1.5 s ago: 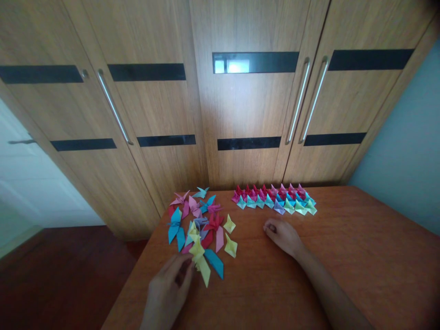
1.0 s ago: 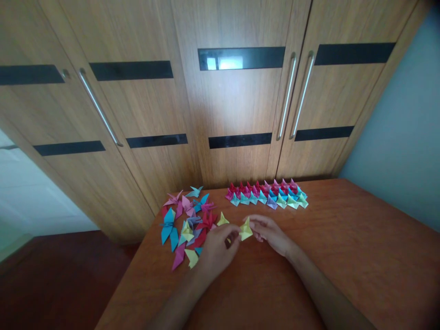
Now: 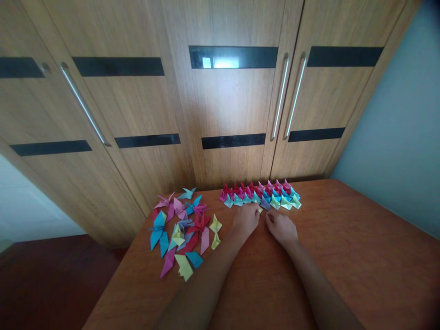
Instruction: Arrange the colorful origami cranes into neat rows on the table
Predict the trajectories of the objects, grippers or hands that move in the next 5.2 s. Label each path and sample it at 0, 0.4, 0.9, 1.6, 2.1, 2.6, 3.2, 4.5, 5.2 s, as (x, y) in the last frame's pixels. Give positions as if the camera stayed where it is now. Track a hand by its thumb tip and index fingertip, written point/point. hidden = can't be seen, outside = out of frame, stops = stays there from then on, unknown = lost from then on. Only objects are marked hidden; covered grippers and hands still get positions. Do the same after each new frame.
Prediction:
yellow origami crane: (216, 242) (216, 242) (217, 242) (218, 242) (228, 249) (248, 221) (248, 208) (245, 209) (245, 209)
left hand: (258, 212)/(259, 215) (257, 209)/(259, 213) (243, 219)/(244, 214) (215, 261)/(221, 257) (220, 260)/(227, 256) (243, 228)/(246, 229) (249, 212)/(249, 215) (238, 218)/(240, 214) (176, 284)/(182, 273)
right hand: (268, 216)/(267, 218) (266, 215)/(267, 219) (266, 217)/(267, 220) (259, 222)/(259, 225) (259, 222)/(259, 225) (259, 222)/(259, 224) (260, 222)/(260, 224) (260, 222)/(259, 224) (254, 227)/(253, 230)

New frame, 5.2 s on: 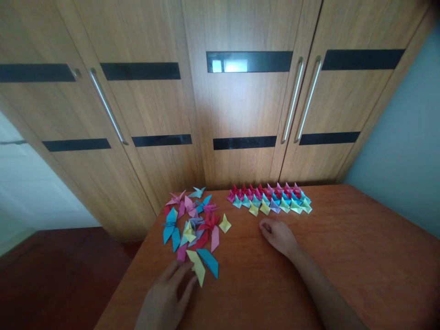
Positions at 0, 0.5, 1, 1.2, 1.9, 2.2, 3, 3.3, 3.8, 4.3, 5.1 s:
yellow origami crane: (189, 233) (190, 235) (184, 225) (187, 215) (252, 228) (254, 230) (247, 214) (245, 209) stops
yellow origami crane: (225, 225) (225, 225) (225, 225) (225, 225) (225, 225) (225, 225) (225, 225) (225, 225) (226, 224) (226, 223) (246, 232)
left hand: (188, 276)/(194, 267) (194, 240)/(194, 232) (185, 233)/(186, 229) (185, 224)/(185, 220) (244, 235)/(252, 232) (248, 238)/(253, 236) (246, 212)/(245, 213) (246, 212)/(245, 213) (247, 217)/(246, 216) (223, 229)/(225, 223) (236, 237)/(240, 239)
right hand: (263, 227)/(262, 231) (264, 227)/(262, 230) (263, 227)/(262, 230) (263, 227)/(262, 230) (259, 221)/(255, 223) (260, 221)/(257, 224) (260, 225)/(257, 228) (259, 224)/(257, 228) (260, 225)/(256, 225) (260, 225)/(256, 227) (254, 224)/(250, 223)

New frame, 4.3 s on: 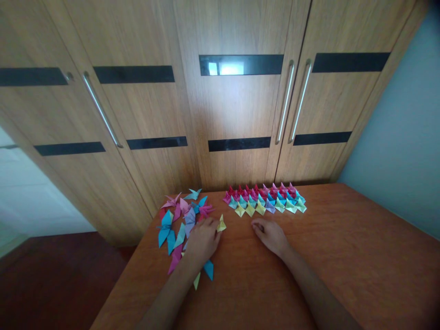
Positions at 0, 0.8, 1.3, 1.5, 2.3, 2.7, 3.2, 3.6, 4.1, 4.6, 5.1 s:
yellow origami crane: (221, 225) (241, 233) (245, 234) (235, 222) (232, 211) stops
left hand: (218, 231)/(221, 225) (231, 239)/(235, 240) (235, 240)/(240, 240) (229, 228)/(233, 229) (228, 213)/(228, 215) (229, 212)/(228, 215) (228, 217)/(228, 219) (223, 272)/(229, 277) (216, 265)/(223, 267) (195, 233)/(194, 223) (193, 231)/(196, 227)
right hand: (256, 226)/(252, 228) (249, 225)/(245, 224) (251, 223)/(249, 227) (251, 222)/(248, 224) (249, 224)/(247, 227) (249, 225)/(247, 228) (249, 224)/(246, 228) (247, 229)/(246, 232) (246, 233)/(245, 236) (247, 232)/(245, 235) (247, 230)/(245, 232)

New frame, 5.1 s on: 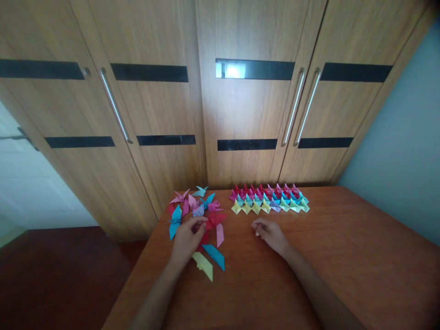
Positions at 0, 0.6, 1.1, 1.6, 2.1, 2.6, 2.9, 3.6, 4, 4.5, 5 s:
red origami crane: (214, 219) (238, 230) (239, 231) (243, 238) (244, 230) (239, 224) (238, 224) (245, 219) stops
left hand: (205, 224)/(208, 221) (231, 232)/(232, 227) (239, 234)/(238, 237) (236, 236)/(237, 239) (233, 230)/(232, 235) (230, 225)/(227, 233) (231, 226)/(228, 234) (227, 224)/(228, 228) stops
right hand: (255, 225)/(253, 228) (244, 229)/(244, 226) (245, 232)/(243, 228) (254, 234)/(252, 236) (258, 222)/(261, 233) (259, 219)/(257, 227) (251, 226)/(250, 225) (249, 223)/(248, 224) (248, 219)/(249, 220) stops

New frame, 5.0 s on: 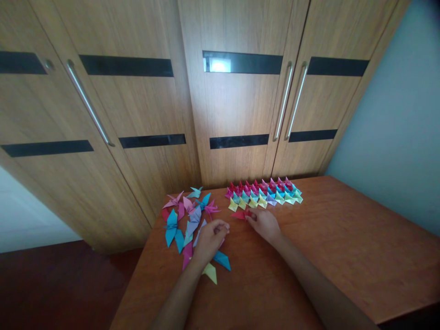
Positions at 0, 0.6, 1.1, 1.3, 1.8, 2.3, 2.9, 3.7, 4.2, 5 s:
lavender origami crane: (195, 217) (195, 217) (195, 217) (195, 217) (195, 217) (195, 217) (196, 215) (237, 232) (240, 235) (239, 228)
left hand: (226, 227)/(229, 229) (226, 229)/(230, 230) (227, 230)/(230, 230) (226, 230)/(230, 230) (227, 228)/(230, 230) (192, 213)/(191, 209) (196, 214)/(194, 211) (234, 231)/(239, 231) (239, 231)/(240, 232) (235, 230)/(235, 230)
right hand: (249, 217)/(249, 217) (250, 216)/(250, 218) (250, 217)/(251, 217) (251, 217)/(251, 217) (254, 209)/(251, 208) (241, 238)/(239, 243) (242, 238)/(240, 244) (248, 222)/(242, 219) (244, 226)/(243, 228) (246, 227)/(243, 225)

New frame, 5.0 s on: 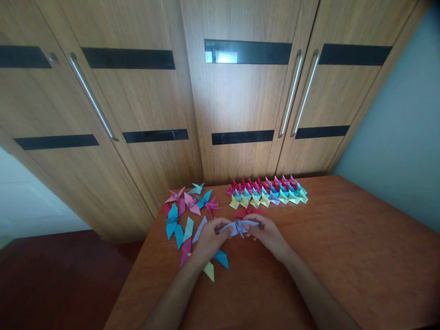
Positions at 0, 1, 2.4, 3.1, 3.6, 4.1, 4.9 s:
lavender origami crane: (239, 226) (239, 223) (272, 214) stops
left hand: (234, 228)/(234, 228) (229, 227)/(227, 231) (236, 232)/(236, 235) (234, 232)/(236, 235) (234, 230)/(235, 234) (203, 209)/(204, 210) (167, 213)/(169, 210)
right hand: (245, 226)/(243, 224) (258, 217)/(258, 221) (279, 216)/(280, 219) (274, 213)/(275, 216) (273, 213)/(274, 216) (252, 227)/(253, 232) (250, 232)/(250, 238)

